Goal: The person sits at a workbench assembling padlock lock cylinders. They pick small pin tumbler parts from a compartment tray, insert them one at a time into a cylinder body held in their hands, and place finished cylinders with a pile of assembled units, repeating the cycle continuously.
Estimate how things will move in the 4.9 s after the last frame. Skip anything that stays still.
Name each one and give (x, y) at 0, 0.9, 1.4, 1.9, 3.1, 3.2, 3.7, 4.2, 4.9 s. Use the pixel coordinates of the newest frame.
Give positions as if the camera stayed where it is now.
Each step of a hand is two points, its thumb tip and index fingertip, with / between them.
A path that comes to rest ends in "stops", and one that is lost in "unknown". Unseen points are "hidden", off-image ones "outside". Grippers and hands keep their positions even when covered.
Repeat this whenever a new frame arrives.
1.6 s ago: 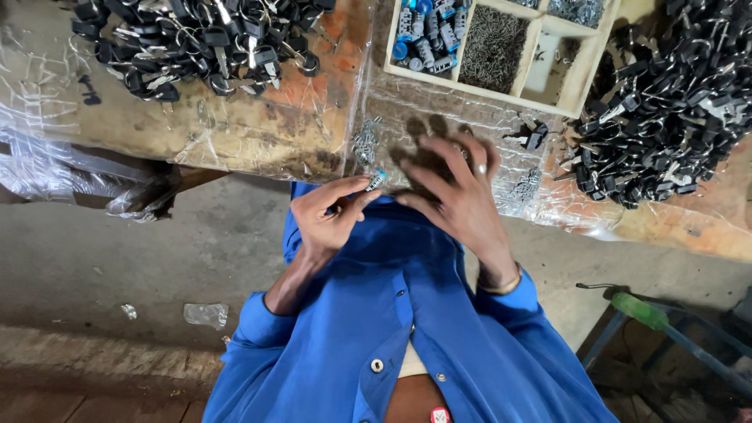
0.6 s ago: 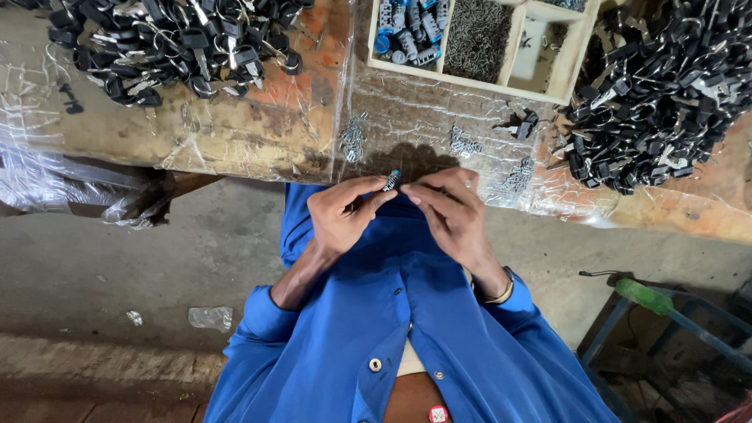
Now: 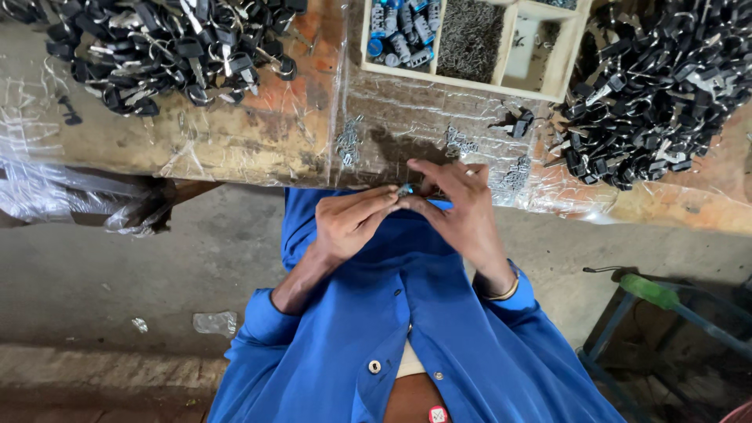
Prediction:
black-headed keys on a ring: (518, 122) (497, 183) (454, 199) hidden hidden hidden hidden hidden hidden
blue-capped lock cylinder: hidden hidden hidden hidden hidden hidden (451, 7) outside outside
black-headed keys on a ring: hidden hidden hidden hidden (595, 132) (565, 130) (539, 116) (511, 101) (511, 101)
left hand: (394, 205)/(393, 197) (408, 195)/(412, 184) (413, 201)/(410, 186) (417, 202)/(411, 188) (417, 20)/outside (417, 7)/outside (458, 29)/outside (459, 5)/outside (454, 10)/outside
right hand: (406, 205)/(416, 175) (483, 191)/(492, 176) (434, 202)/(435, 188) outside (584, 114)/(599, 118) (558, 118)/(577, 113) (511, 75)/(522, 60) (468, 1)/outside outside

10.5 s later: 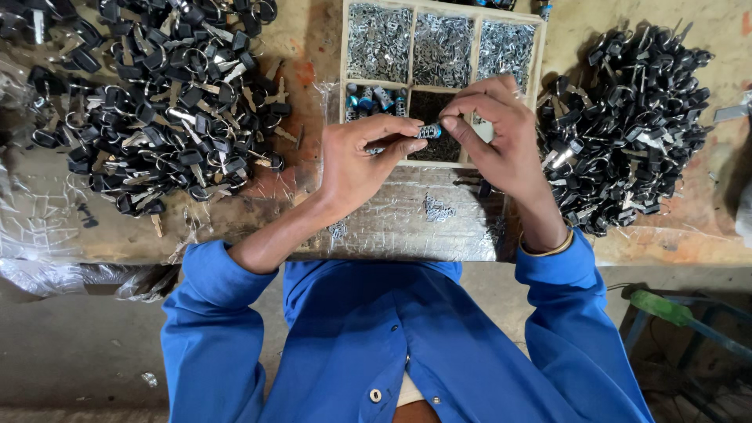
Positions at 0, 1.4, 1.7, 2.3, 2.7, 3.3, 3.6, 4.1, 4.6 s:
blue-capped lock cylinder: (429, 132) (423, 135) (425, 132) (426, 135) (428, 135) (429, 136) (424, 140) (410, 195) (328, 250)
left hand: (416, 141)/(415, 126) (420, 144)/(416, 129) (419, 142)/(416, 127) (419, 144)/(418, 130) (419, 145)/(415, 133) (418, 146)/(415, 134) (416, 149)/(411, 137) (401, 203)/(395, 192) (324, 262)/(311, 253)
right hand: (444, 122)/(448, 115) (438, 135)/(438, 125) (441, 131)/(443, 122) (439, 136)/(440, 126) (446, 136)/(444, 123) (488, 111)/(475, 93) (487, 190)/(494, 181) (448, 255)/(464, 252) (355, 281)/(357, 250)

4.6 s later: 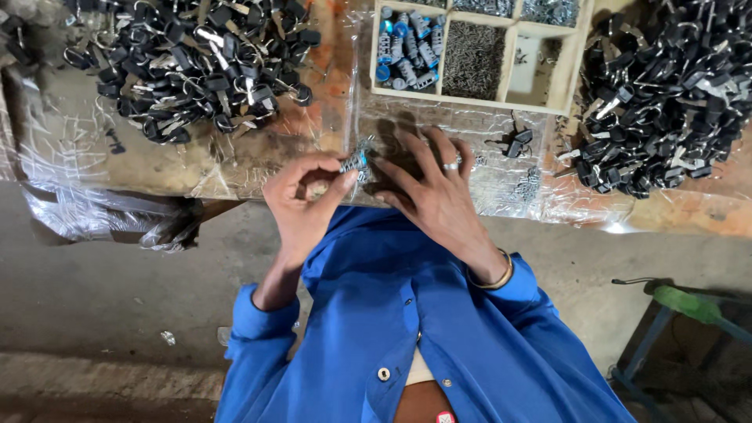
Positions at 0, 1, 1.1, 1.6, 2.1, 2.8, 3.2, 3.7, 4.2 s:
blue-capped lock cylinder: (354, 162) (410, 211) (412, 211) (419, 210) stops
left hand: (349, 176)/(336, 163) (409, 223)/(402, 209) (409, 222)/(402, 208) (417, 221)/(409, 207) stops
right hand: (381, 200)/(385, 164) (446, 206)/(455, 179) (445, 216)/(456, 186) (445, 218)/(446, 212) (430, 217)/(442, 208) (494, 226)/(502, 217) (458, 221)/(462, 214) (433, 218)/(440, 210) (448, 220)/(463, 194)

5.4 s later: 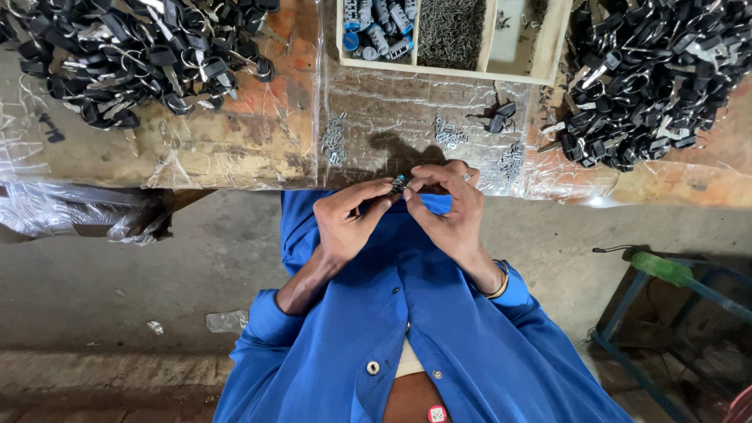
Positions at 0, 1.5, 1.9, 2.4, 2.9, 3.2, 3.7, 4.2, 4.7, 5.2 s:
blue-capped lock cylinder: (398, 184) (391, 185) (397, 181) (348, 180) (352, 177) (363, 176) (363, 175) (337, 179) (372, 177) (393, 192)
left hand: (389, 199)/(385, 184) (388, 197)/(381, 183) (382, 198)/(383, 183) (346, 193)/(334, 185) (351, 190)/(338, 181) (363, 190)/(350, 179) (354, 191)/(351, 182) (339, 189)/(324, 180) (367, 191)/(359, 178) (388, 205)/(388, 196)
right hand: (408, 192)/(417, 169) (404, 194)/(399, 184) (401, 195)/(407, 170) (357, 155)/(348, 122) (398, 201)/(385, 188) (384, 189)/(385, 174) (369, 192)/(369, 178) (371, 196)/(369, 188) (383, 186)/(387, 175) (395, 206)/(399, 180)

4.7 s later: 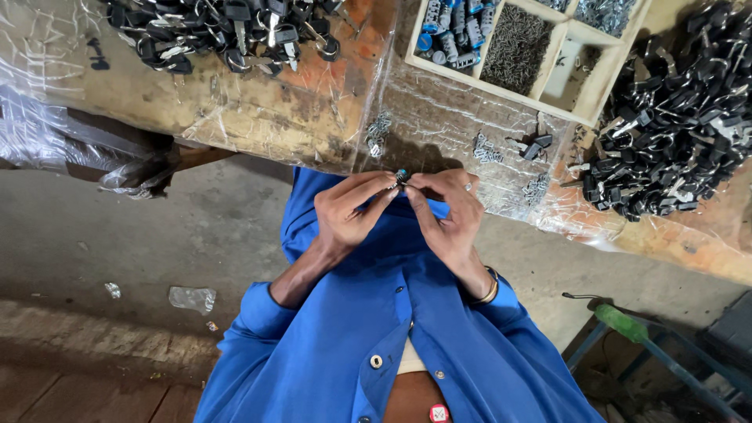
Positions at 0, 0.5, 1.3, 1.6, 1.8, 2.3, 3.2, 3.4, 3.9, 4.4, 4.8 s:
blue-capped lock cylinder: (401, 179) (418, 198) (429, 198) (423, 196) (430, 202) hidden hidden hidden hidden hidden hidden
black-headed keys on a ring: (535, 146) (535, 146) (498, 203) (481, 203) (475, 210) hidden hidden hidden hidden hidden hidden
black-headed keys on a ring: hidden hidden hidden hidden hidden hidden hidden (598, 182) (559, 143) (549, 141) (542, 140)
left hand: (391, 191)/(389, 177) (409, 209)/(413, 200) (427, 200)/(431, 188) (421, 202)/(425, 191) (421, 205)/(422, 193) (427, 205)/(420, 193) (441, 81)/(439, 57) (464, 46)/(469, 16) (478, 31)/(489, 5) (494, 6)/outside (502, 19)/outside
right hand: (409, 189)/(418, 180) (416, 210)/(426, 187) (485, 207)/(490, 193) (461, 203)/(468, 189) (444, 209)/(451, 196) outside (582, 168)/(599, 162) (628, 161)/(632, 160) (549, 155)/(545, 143) (529, 118)/(531, 102) (494, 33)/(504, 18)

